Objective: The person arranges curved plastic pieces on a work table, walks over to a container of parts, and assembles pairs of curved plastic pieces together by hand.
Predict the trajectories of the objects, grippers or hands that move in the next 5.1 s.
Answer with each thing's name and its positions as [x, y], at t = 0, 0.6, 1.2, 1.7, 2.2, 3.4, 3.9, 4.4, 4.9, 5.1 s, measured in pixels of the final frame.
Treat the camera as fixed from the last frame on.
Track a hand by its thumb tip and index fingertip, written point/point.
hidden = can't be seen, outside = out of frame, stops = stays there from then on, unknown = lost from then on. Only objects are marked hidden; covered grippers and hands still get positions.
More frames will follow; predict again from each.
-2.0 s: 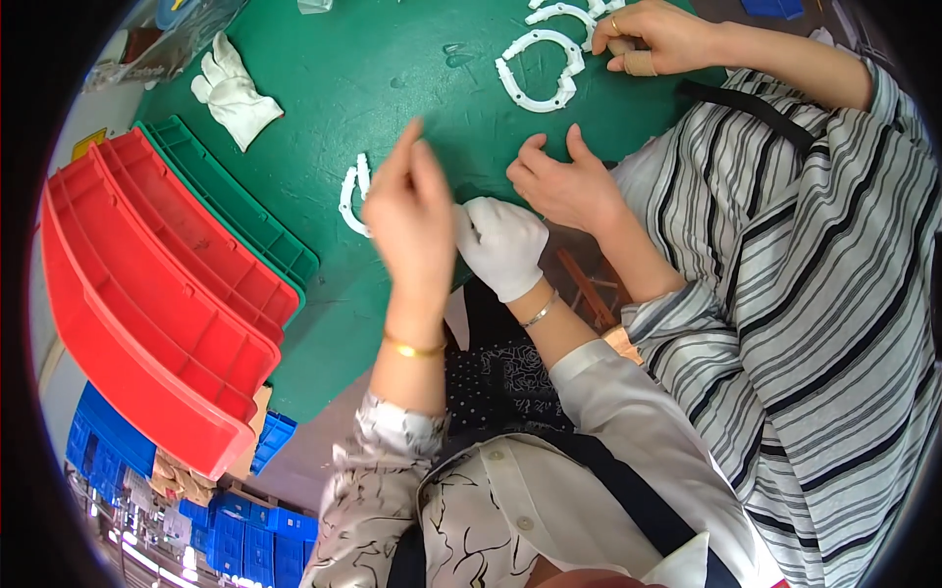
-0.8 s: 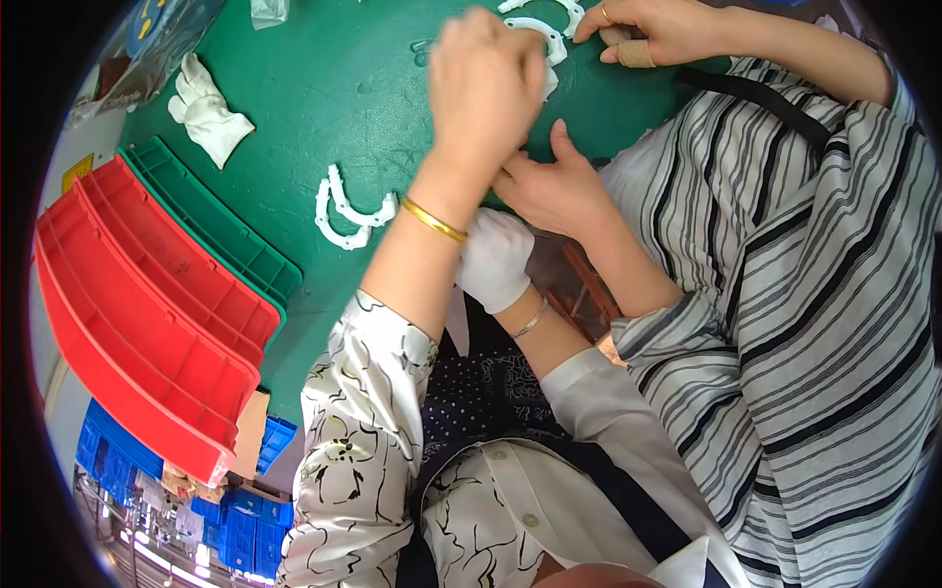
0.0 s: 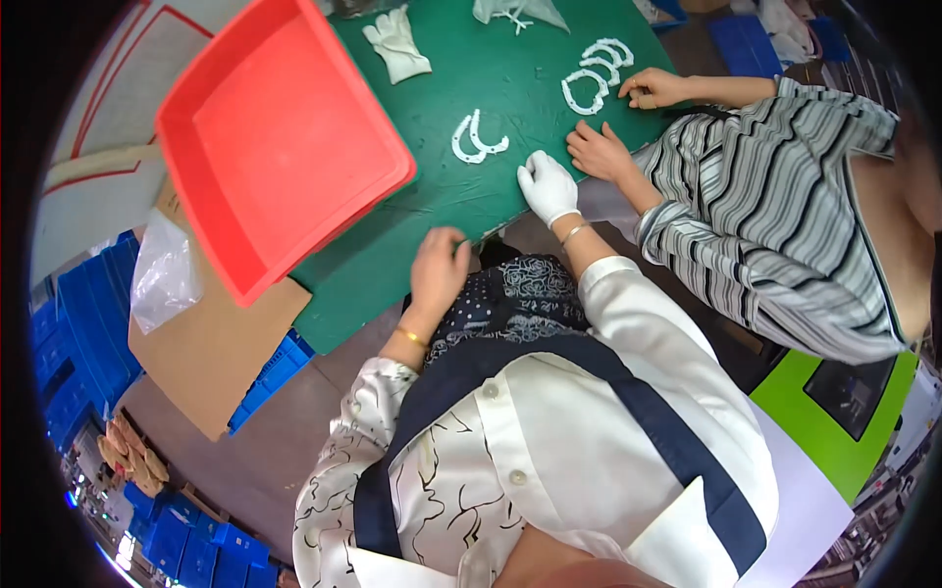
left hand: [464, 242]/[457, 238] [387, 257]/[374, 262] stops
right hand: [522, 170]/[533, 170] [521, 170]/[530, 168] [520, 172]/[531, 171] [521, 173]/[529, 171] [521, 172]/[530, 171] [508, 153]/[517, 141] [515, 169]/[518, 162] [513, 173]/[515, 166] [554, 129]/[575, 110] [594, 99]/[600, 97]

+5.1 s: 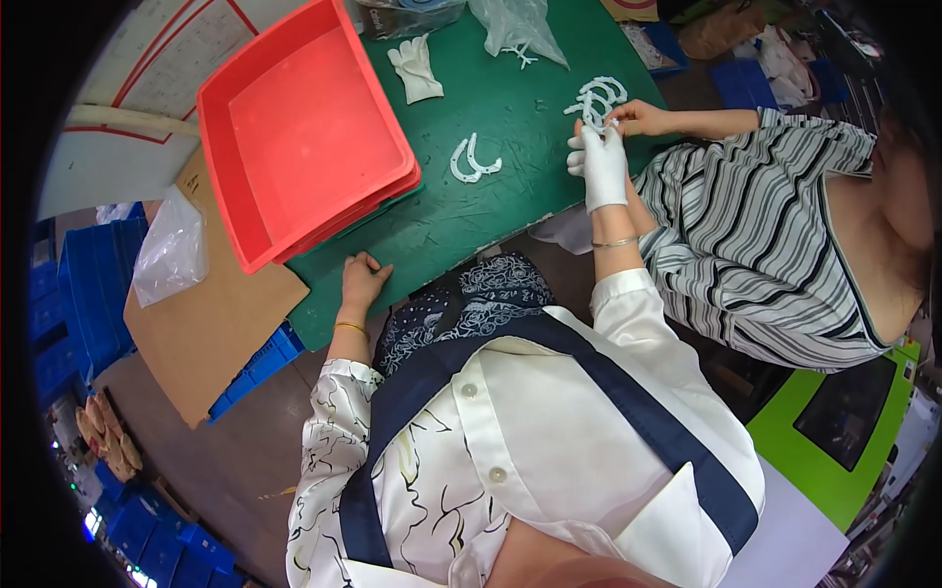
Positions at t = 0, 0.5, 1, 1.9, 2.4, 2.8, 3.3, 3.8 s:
right hand: [583, 126]/[590, 125] [518, 162]/[518, 158] [502, 202]/[512, 182] [503, 209]/[503, 210] [500, 210]/[501, 212] [504, 201]/[506, 197] [528, 138]/[548, 126] [527, 123]/[548, 106]

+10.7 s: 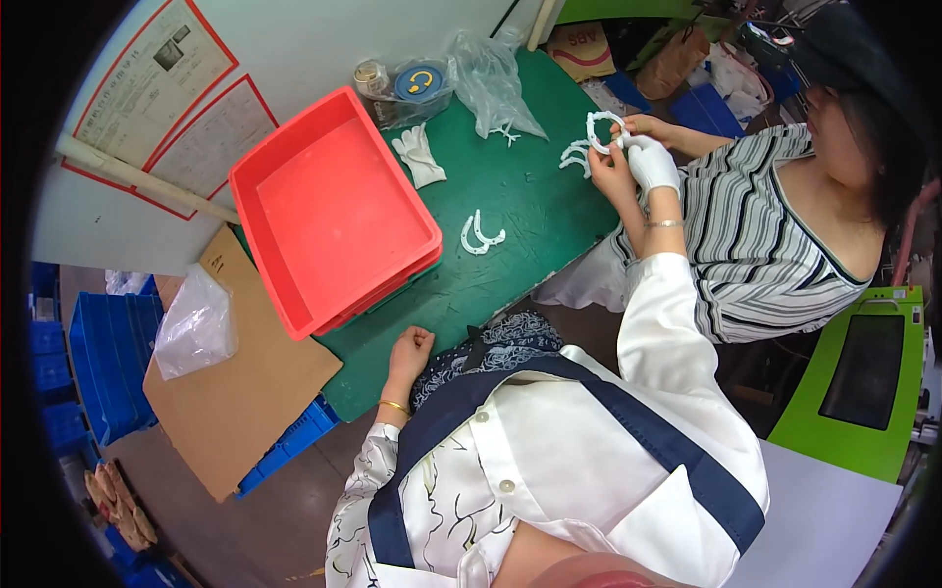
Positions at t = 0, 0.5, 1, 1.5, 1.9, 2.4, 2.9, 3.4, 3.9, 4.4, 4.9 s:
left hand: [432, 335]/[425, 337] [413, 332]/[421, 349] [405, 329]/[419, 344] [406, 328]/[419, 345] [407, 327]/[419, 343] [406, 328]/[419, 343] [407, 326]/[421, 342] [406, 327]/[418, 344] [411, 337]/[424, 352] [490, 366]/[488, 363] [499, 353]/[497, 348]
right hand: [618, 137]/[622, 137] [505, 272]/[512, 268] [504, 271]/[514, 275] [512, 271]/[521, 276] [512, 272]/[521, 275] [509, 244]/[513, 225] [515, 268]/[518, 260] [488, 252]/[485, 241] [519, 295]/[522, 292] [539, 330]/[529, 328] [558, 323]/[556, 321]

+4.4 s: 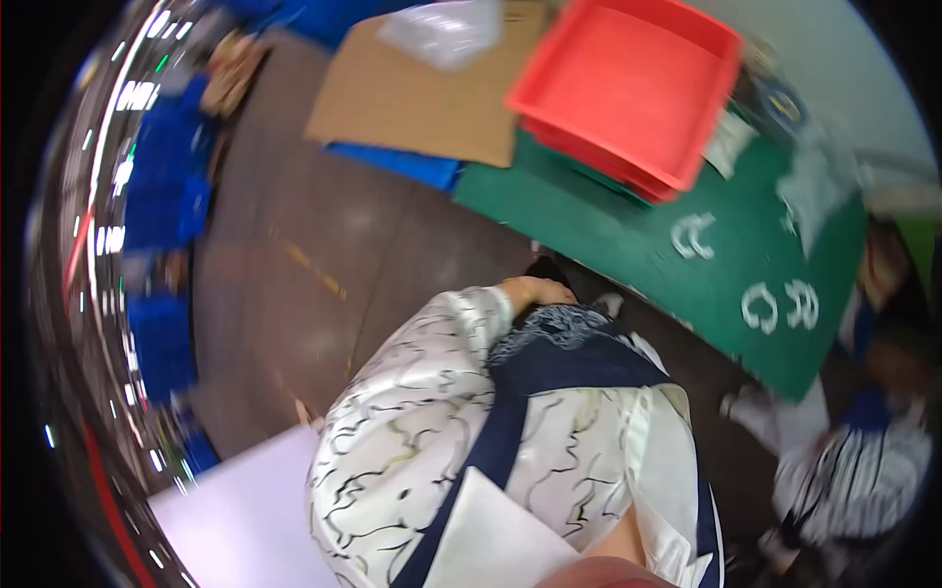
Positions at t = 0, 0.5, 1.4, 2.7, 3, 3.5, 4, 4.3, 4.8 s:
left hand: [570, 306]/[570, 303] [589, 306]/[590, 303] [746, 391]/[746, 385] [807, 337]/[815, 322] [807, 337]/[816, 323] [807, 336]/[817, 322] [807, 337]/[818, 324] [775, 406]/[777, 391] [794, 409]/[790, 409]
right hand: [623, 337]/[620, 327] [638, 351]/[638, 349] [710, 423]/[701, 425] [764, 421]/[770, 407] [764, 421]/[770, 406] [766, 421]/[771, 407] [768, 418]/[771, 411] [775, 428]/[773, 430] [806, 367]/[802, 367]

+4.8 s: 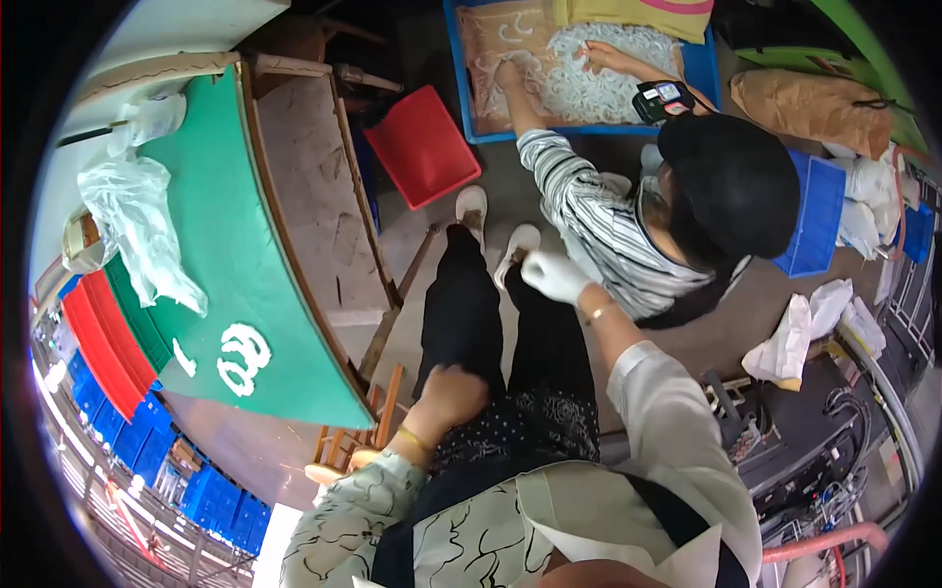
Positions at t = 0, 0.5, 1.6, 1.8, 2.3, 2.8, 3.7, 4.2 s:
white curved plastic piece: hidden hidden hidden hidden hidden [519, 76] [493, 33] [495, 22]
left hand: [480, 387]/[476, 388] [497, 119]/[496, 106] [514, 87]/[515, 83] [508, 89]/[510, 82] [503, 96]/[503, 89] [513, 81]/[510, 81] [502, 47]/[506, 47] [502, 37]/[505, 34]
right hand: [524, 277]/[528, 273] [518, 100]/[533, 96] [578, 49]/[574, 48] [588, 55]/[584, 50] [581, 63]/[576, 59] [598, 65]/[594, 61] [600, 37]/[591, 37] [600, 36]/[585, 31]

